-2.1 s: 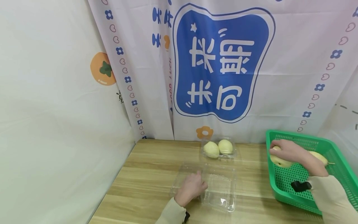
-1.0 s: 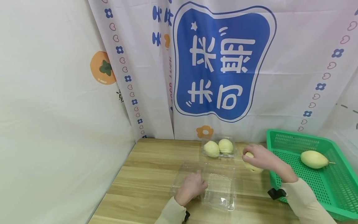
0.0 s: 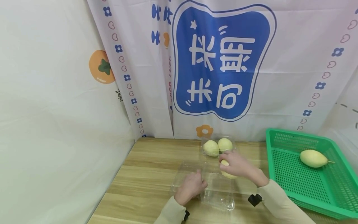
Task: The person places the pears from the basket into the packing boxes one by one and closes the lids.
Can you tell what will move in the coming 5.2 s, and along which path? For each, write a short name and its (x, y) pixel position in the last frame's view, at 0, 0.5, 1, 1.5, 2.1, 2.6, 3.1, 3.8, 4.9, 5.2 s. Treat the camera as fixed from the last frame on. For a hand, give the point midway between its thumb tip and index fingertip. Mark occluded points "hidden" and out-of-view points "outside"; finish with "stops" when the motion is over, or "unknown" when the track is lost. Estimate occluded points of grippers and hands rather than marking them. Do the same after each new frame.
yellow pear: (227, 169) (223, 175) (221, 179) stops
right hand: (214, 164) (210, 171) (208, 176) (207, 181) (209, 176) (217, 172) (229, 161) (239, 150) (260, 141) (264, 145)

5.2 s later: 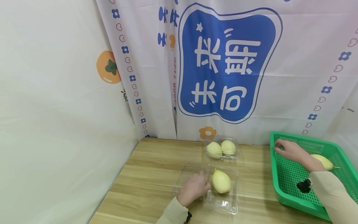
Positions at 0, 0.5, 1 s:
right hand: (268, 147) (277, 146) (283, 148)

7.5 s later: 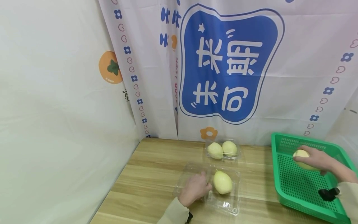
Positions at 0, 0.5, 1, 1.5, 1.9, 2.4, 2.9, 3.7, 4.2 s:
yellow pear: (305, 160) (296, 158) (287, 157) (276, 157) (267, 162) (253, 171) (240, 179) (228, 188) (225, 193)
right hand: (290, 152) (281, 153) (271, 152) (262, 154) (252, 159) (240, 170) (228, 178) (217, 188) (213, 192)

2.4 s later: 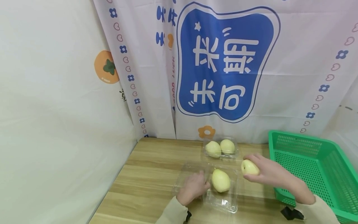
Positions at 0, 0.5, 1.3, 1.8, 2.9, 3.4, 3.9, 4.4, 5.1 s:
yellow pear: (251, 169) (238, 177) (226, 187) (223, 191) (222, 194) (222, 197) stops
left hand: (199, 179) (200, 181) (200, 181) (200, 181) (200, 181) (200, 180) (200, 181) (198, 177) (189, 173)
right hand: (238, 168) (226, 177) (215, 186) (211, 191) (210, 194) (214, 193) (216, 188) (217, 182) (222, 174)

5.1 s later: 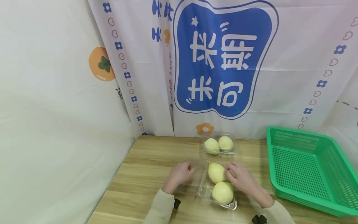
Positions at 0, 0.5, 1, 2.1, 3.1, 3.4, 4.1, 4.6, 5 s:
clear plastic clamshell box: (206, 184) (206, 184) (207, 183) (207, 182) (207, 181) (208, 180) (210, 179) (215, 180) (217, 181)
left hand: (187, 170) (183, 167) (178, 167) (174, 168) (175, 155) (178, 154) (186, 154) (195, 154) (200, 159)
right hand: (220, 171) (224, 168) (227, 166) (227, 166) (229, 166) stops

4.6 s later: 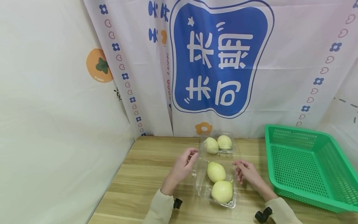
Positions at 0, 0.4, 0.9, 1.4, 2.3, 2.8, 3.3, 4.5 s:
left hand: (193, 154) (199, 158) (202, 165) (205, 170) (211, 178) (209, 174) (205, 166) (204, 166)

